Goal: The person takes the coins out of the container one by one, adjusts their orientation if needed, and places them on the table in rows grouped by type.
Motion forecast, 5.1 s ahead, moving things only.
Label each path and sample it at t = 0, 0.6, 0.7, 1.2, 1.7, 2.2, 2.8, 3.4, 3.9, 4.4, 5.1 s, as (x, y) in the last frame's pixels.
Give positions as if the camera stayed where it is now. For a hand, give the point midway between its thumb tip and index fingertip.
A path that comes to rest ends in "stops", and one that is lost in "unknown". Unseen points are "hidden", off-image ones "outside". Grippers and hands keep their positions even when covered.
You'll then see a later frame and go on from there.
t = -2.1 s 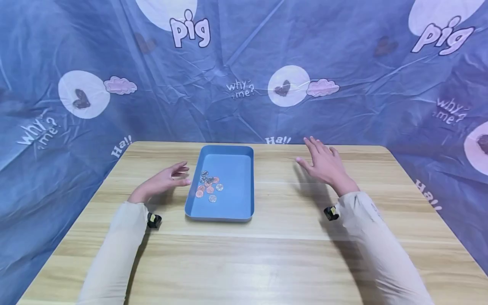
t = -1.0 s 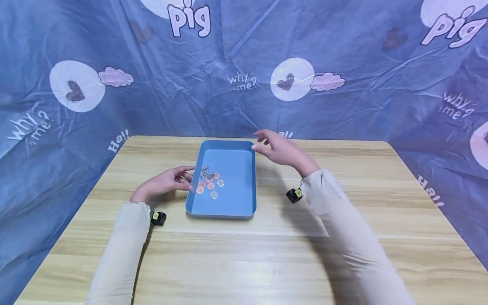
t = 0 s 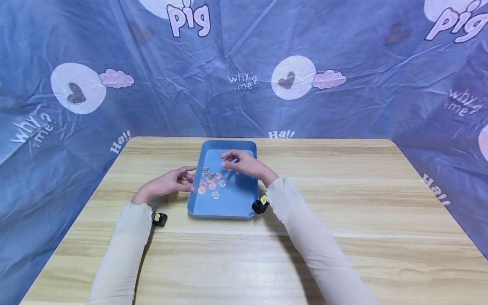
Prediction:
silver coin: (222, 183) (222, 183) (222, 183) (222, 183) (222, 183) (222, 185) (221, 187) (221, 187) (222, 184) (222, 183) (224, 173)
right hand: (225, 162) (224, 178) (224, 180) (224, 185) (225, 186) (225, 187) (224, 188) (223, 189) (224, 187) (224, 185) (227, 173)

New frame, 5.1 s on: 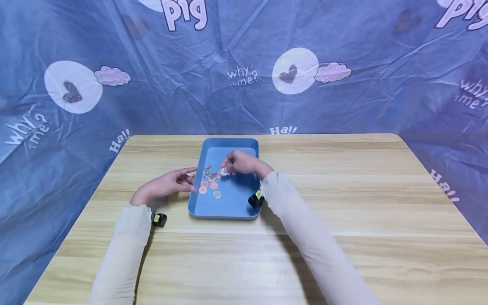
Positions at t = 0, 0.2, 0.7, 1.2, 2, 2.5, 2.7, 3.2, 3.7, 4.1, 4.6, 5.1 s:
silver coin: (224, 171) (227, 165) (246, 153) (265, 153) (274, 165) stops
right hand: (227, 171) (231, 164) (251, 152) (273, 151) (280, 164) (280, 166) (280, 166) (281, 165) (257, 153) (235, 159) (220, 170) (218, 183)

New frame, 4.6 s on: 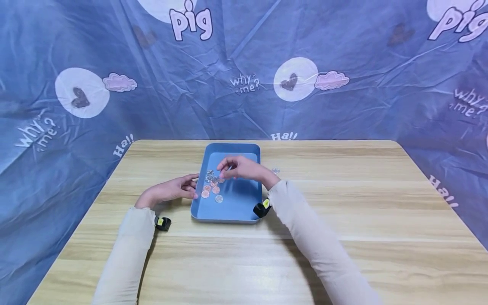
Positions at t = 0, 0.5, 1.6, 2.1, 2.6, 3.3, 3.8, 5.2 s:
silver coin: (219, 198) (219, 198) (219, 198) (220, 199) (221, 195) (221, 193) (226, 174) (275, 163)
right hand: (223, 174) (220, 186) (220, 201) (221, 201) (223, 199) (223, 197) (229, 176) (280, 163)

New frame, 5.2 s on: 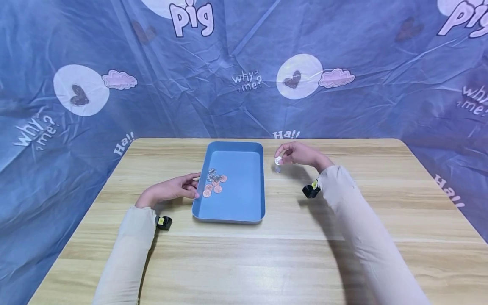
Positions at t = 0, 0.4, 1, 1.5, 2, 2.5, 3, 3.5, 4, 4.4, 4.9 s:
silver coin: (278, 161) (285, 165) (286, 168) stops
right hand: (283, 161) (289, 167) (290, 170) (291, 170) (294, 170) (294, 170) (298, 157) (276, 151) (249, 152) (236, 159) (227, 173)

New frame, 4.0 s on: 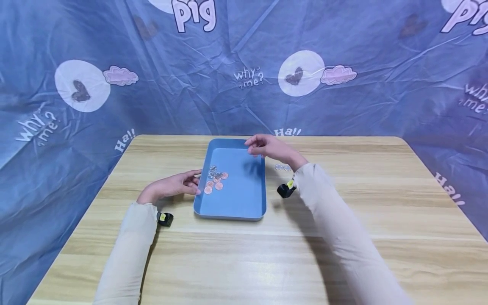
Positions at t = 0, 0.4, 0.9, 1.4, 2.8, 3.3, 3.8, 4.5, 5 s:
copper coin: (224, 175) (224, 175) (224, 175) (224, 175) (227, 173) (227, 169) (231, 156) (266, 160) (280, 176)
right hand: (251, 149) (237, 157) (229, 171) (228, 177) (230, 176) (229, 170) (234, 155) (269, 159) (283, 177)

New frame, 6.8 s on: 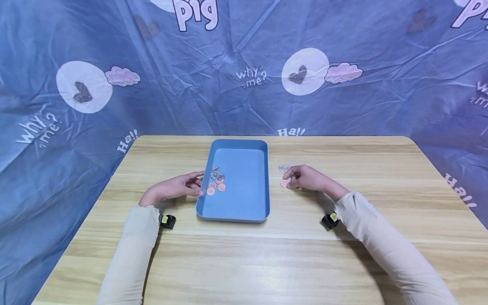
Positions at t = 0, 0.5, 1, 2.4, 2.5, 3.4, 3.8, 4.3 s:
right hand: (291, 184) (290, 185) (289, 182) (225, 175) (225, 177) (225, 190) stops

